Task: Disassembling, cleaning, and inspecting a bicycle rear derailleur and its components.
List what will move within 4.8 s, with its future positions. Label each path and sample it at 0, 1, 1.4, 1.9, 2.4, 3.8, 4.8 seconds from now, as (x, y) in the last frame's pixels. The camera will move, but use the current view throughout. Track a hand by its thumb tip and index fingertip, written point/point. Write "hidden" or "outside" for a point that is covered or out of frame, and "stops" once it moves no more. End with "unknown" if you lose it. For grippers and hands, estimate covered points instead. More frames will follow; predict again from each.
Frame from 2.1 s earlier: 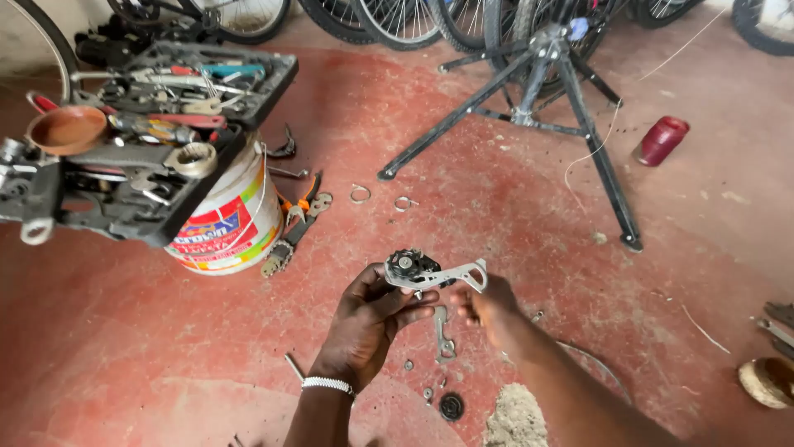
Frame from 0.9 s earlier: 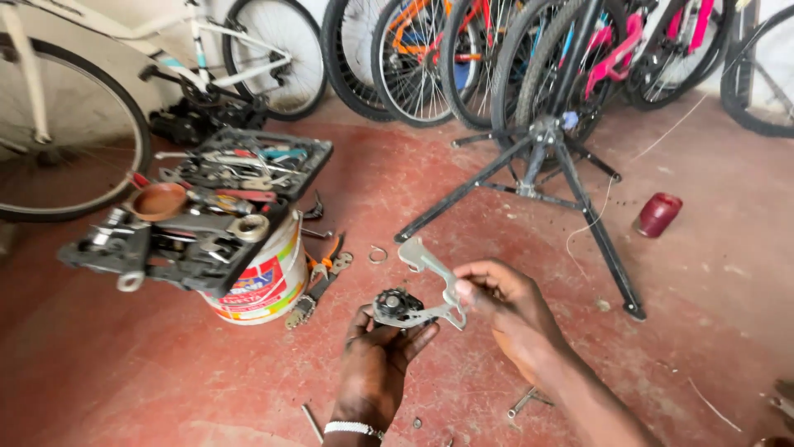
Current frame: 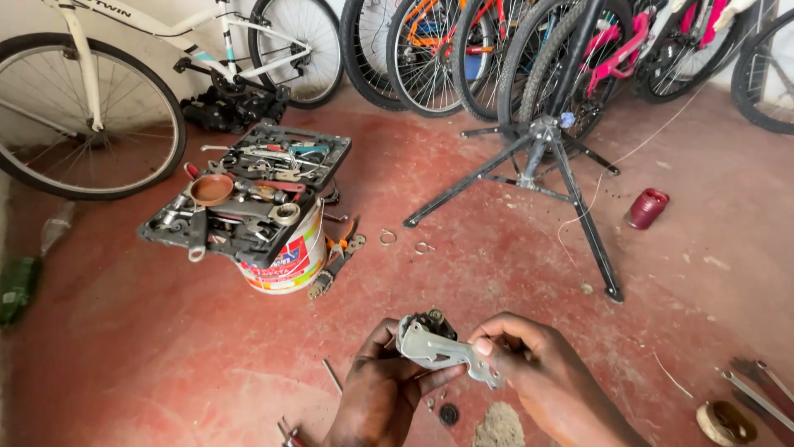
bicycle rear derailleur: (426, 332) (396, 319) (400, 321) (405, 314) (408, 314) (426, 331) (426, 333)
silver derailleur cage plate: (447, 353) (423, 334) (427, 337) (429, 325) (416, 331) (432, 334) (438, 344)
left hand: (421, 353)/(423, 328) (393, 350)/(387, 323) (396, 348)/(393, 325) (402, 332)/(407, 315) (409, 340)/(409, 316) (401, 334)/(423, 326) (416, 341)/(430, 332)
right hand: (483, 355)/(475, 359) (455, 337)/(460, 321) (454, 337)/(467, 330) (452, 336)/(460, 359) (429, 343)/(422, 386) (455, 316)/(447, 308) (442, 339)/(442, 334)

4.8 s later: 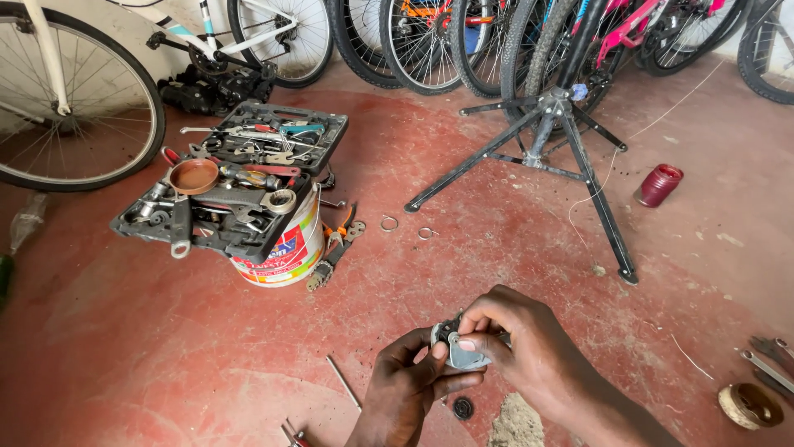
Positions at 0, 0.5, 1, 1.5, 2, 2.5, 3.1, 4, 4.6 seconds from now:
bicycle rear derailleur: (450, 338) (459, 336) (465, 364) (443, 337) (446, 327) (455, 355) (477, 341) (432, 320) (421, 311)
silver derailleur cage plate: (468, 353) (472, 355) (473, 373) (449, 356) (441, 379) (439, 391) (440, 300) (459, 321) (439, 346)
left hand: (441, 349)/(454, 336) (445, 355)/(451, 325) (447, 368)/(452, 350) (421, 351)/(439, 337) (428, 342)/(438, 346) (417, 344)/(444, 345) (356, 320)/(476, 344) (399, 327)/(426, 318) (386, 334)/(406, 323)
right hand: (472, 347)/(473, 341) (473, 348)/(503, 353) (478, 361)/(489, 356) (460, 351)/(493, 358) (436, 352)/(477, 396) (457, 387)/(426, 332) (457, 330)/(454, 300) (490, 319)/(494, 297) (487, 330)/(499, 348)

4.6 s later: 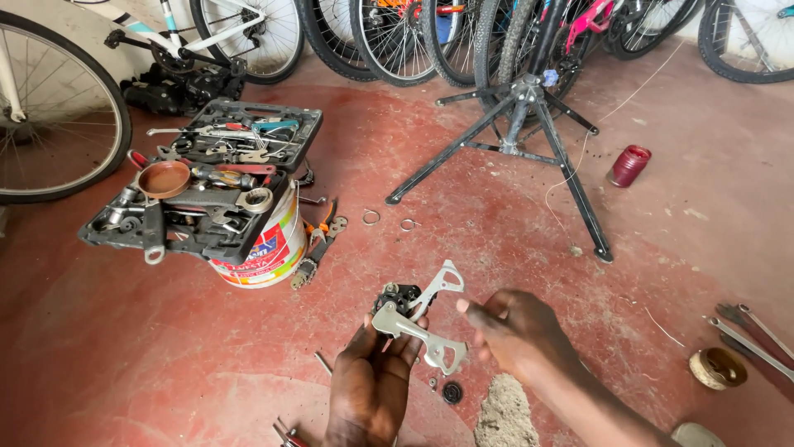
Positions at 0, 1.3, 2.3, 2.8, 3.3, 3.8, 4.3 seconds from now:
bicycle rear derailleur: (401, 302) (428, 326) (406, 318) (408, 320) (405, 315) (414, 336) (441, 341)
silver derailleur cage plate: (419, 335) (381, 313) (424, 321) (425, 312) (420, 310) (406, 300) (449, 328)
left hand: (367, 326)/(386, 315) (399, 331)/(409, 323) (397, 320)/(403, 318) (383, 314)/(395, 315) (396, 327)/(401, 311) (423, 355)/(413, 327) (424, 335)/(434, 322)
right hand: (465, 316)/(477, 333) (484, 326)/(475, 329) (440, 358)/(439, 325) (448, 339)/(446, 319) (439, 333)/(457, 317) (421, 310)/(416, 304) (459, 321)/(462, 332)

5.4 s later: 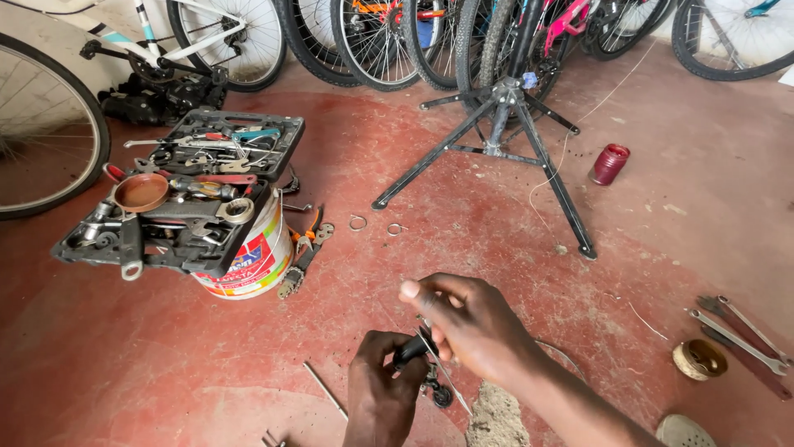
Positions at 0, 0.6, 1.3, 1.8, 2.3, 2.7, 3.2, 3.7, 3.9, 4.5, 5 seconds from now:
bicycle rear derailleur: (419, 353) (436, 362) (375, 333) (401, 350) (395, 352) (404, 352) (405, 355) (403, 354) (403, 355) (405, 353) (411, 352)
silver derailleur cage plate: (424, 322) (454, 330) (400, 330) (430, 343) (424, 352) (388, 287) (411, 334) (428, 353) (409, 334) (414, 338) (429, 347)
left hand: (421, 363)/(419, 356) (431, 363)/(436, 350) (371, 333)/(368, 319) (381, 339)/(392, 321) (383, 340)/(390, 325) (397, 342)/(401, 331) (394, 341)/(397, 330) (385, 342)/(395, 328) (389, 342)/(399, 329) (392, 346)/(398, 331) (401, 345)/(408, 332)
right hand: (406, 296)/(405, 312) (448, 308)/(443, 300) (412, 368)/(425, 382) (439, 310)/(453, 359) (432, 300)/(439, 360) (415, 298)/(391, 305) (428, 300)/(432, 359) (426, 302)/(432, 354) (421, 310)/(425, 357) (427, 297)/(431, 360) (431, 327)/(420, 346)

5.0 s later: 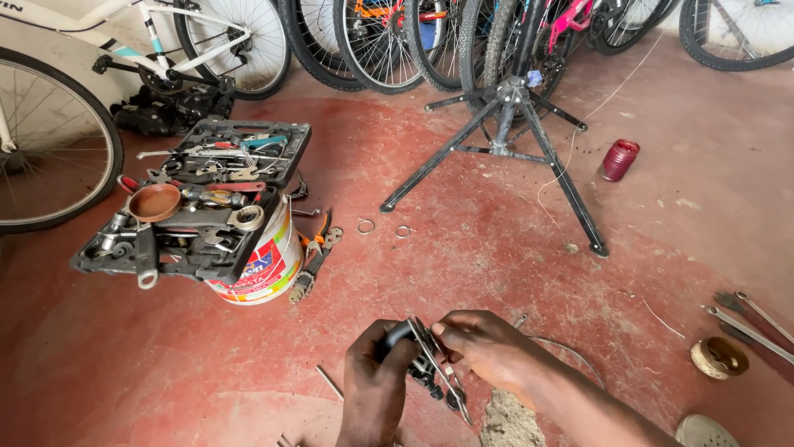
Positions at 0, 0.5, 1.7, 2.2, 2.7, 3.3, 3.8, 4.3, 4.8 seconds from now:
bicycle rear derailleur: (419, 355) (420, 345) (349, 403) outside outside (351, 439) (342, 393) (281, 361) (357, 367)
silver derailleur cage plate: (437, 350) (452, 362) (382, 435) hidden hidden hidden hidden hidden hidden
red folding hex key multi-tool: hidden hidden outside outside outside hidden hidden (264, 395) (406, 361)
dirty white rag: hidden hidden outside outside outside (391, 436) (412, 380) outside hidden
left hand: (409, 348)/(416, 335) (387, 327)/(403, 324) (360, 404)/(360, 399) outside outside outside/(353, 437) (354, 420)/(329, 391) (310, 385)/(306, 368) (388, 394)/(375, 357)
right hand: (438, 330)/(428, 349) (430, 344)/(429, 357) (387, 379)/(386, 393) outside outside (392, 396)/(397, 385) (446, 298)/(451, 289) (417, 398)/(432, 429) (408, 344)/(415, 306)

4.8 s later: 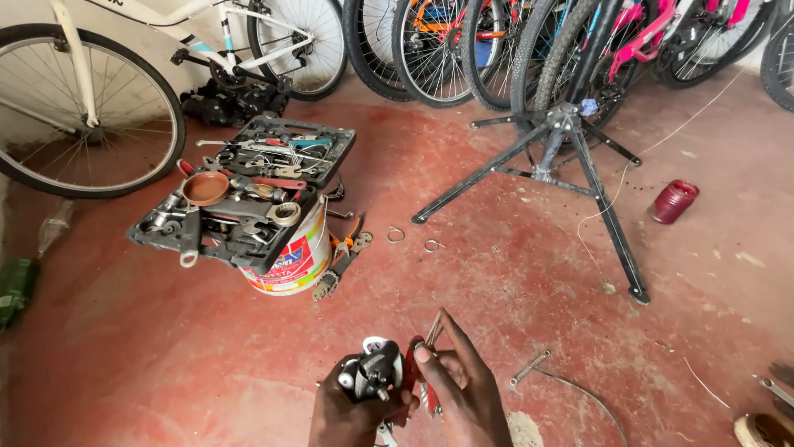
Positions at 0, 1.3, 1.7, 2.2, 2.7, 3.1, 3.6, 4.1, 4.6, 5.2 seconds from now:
bicycle rear derailleur: (372, 370) (341, 356) (340, 353) (338, 341) (371, 355) (373, 360) (383, 363) (390, 361) (389, 361) (398, 360)
red folding hex key multi-tool: (419, 370) (388, 388) (372, 400) (395, 394) (384, 372) (398, 372) (409, 374) (422, 373) (423, 372) (440, 368)
left hand: (398, 401)/(391, 363) (373, 368)/(367, 350) (369, 364)/(355, 347) (373, 362)/(338, 325) (388, 393)/(366, 326) (378, 402)/(366, 332) (386, 402)/(378, 336) (393, 399)/(383, 336) (394, 401)/(380, 335) (405, 400)/(387, 335)
right hand: (424, 355)/(435, 320) (395, 373)/(398, 369) (390, 368)/(398, 347) (408, 364)/(399, 390) (402, 380)/(404, 386) (398, 380)/(401, 378) (405, 377)/(411, 371) (406, 371)/(414, 370) (405, 368)/(415, 371) (415, 363)/(417, 371)

